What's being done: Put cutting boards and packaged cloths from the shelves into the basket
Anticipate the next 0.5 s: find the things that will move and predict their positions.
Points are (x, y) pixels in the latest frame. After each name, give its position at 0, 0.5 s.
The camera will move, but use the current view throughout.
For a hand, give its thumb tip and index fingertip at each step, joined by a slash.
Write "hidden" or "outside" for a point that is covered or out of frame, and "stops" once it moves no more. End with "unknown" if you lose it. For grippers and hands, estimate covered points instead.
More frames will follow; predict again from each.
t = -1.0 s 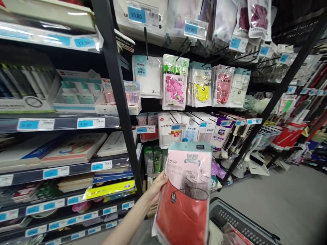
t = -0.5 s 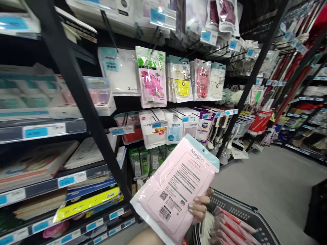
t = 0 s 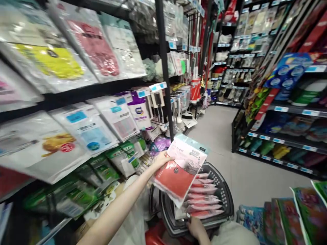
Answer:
pink and red tablecloth pack: (179, 168) (201, 167)
left hand: (174, 157)/(174, 154) (199, 168)/(200, 167)
right hand: (190, 221)/(188, 222) (188, 218)/(187, 215)

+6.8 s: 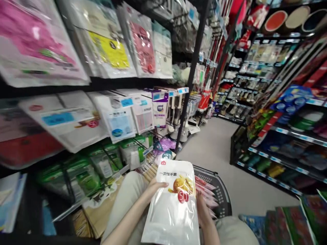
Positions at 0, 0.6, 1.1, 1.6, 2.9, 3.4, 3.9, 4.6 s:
white disposable glove pack: (173, 203) (180, 194) (181, 195) (181, 196) (194, 181) (180, 197) stops
stack of white disposable glove packs: (171, 206) (178, 196) (179, 198) (180, 198) (178, 196) (173, 197) (169, 197) (169, 197)
left hand: (169, 186)/(170, 178) (173, 191)/(175, 184) (174, 191)/(175, 184) (175, 188)/(176, 182) (178, 184)/(178, 182) unknown
right hand: (193, 194)/(187, 186) (191, 194)/(192, 185) (191, 195)/(193, 186) (193, 193)/(196, 189) (195, 194)/(194, 189) (186, 192)/(195, 186) (190, 196)/(197, 195) (190, 197)/(197, 196)

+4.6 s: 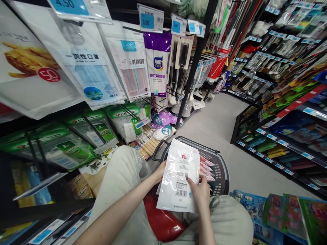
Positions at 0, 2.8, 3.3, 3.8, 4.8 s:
white disposable glove pack: hidden (164, 147) (167, 148) (172, 154) (183, 171)
stack of white disposable glove packs: (166, 177) (162, 149) (166, 149) (170, 156) (164, 165)
left hand: (176, 166)/(176, 163) (154, 140)/(155, 141) (158, 140)/(158, 141) (163, 145)/(165, 144) (168, 158)/(170, 155)

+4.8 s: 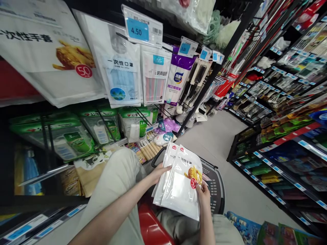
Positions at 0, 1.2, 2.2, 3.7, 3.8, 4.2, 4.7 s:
white disposable glove pack: (184, 182) (179, 182) (207, 176) hidden (191, 190) (194, 196) hidden
stack of white disposable glove packs: (168, 174) (161, 184) (163, 158) stops
left hand: (172, 167)/(174, 164) (174, 168)/(176, 166) (163, 152)/(161, 150) stops
right hand: (197, 184)/(198, 182) (190, 181)/(200, 176) (215, 186)/(217, 184) unknown

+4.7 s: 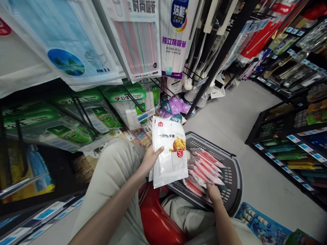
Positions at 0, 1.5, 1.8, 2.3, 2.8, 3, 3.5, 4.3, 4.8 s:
white disposable glove pack: (170, 152) (179, 162) (182, 177) (188, 183) (227, 197) (228, 179) (186, 183) (241, 170) (206, 171)
stack of white disposable glove packs: (167, 152) (175, 162) (176, 175) (167, 174) (177, 172) (181, 176) (162, 182) (168, 155) (169, 155)
left hand: (165, 147)/(163, 143) (173, 154)/(173, 149) (177, 167)/(179, 159) (174, 168)/(178, 161) (173, 163)/(175, 157) (176, 166)/(178, 160) (176, 171)/(177, 165) (164, 151)/(164, 146) (163, 149)/(163, 146)

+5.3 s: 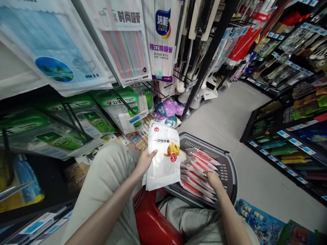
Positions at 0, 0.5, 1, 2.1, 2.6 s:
right hand: (208, 177)/(205, 176) (201, 179)/(202, 178) (214, 180)/(211, 178) (196, 175)/(196, 174) unknown

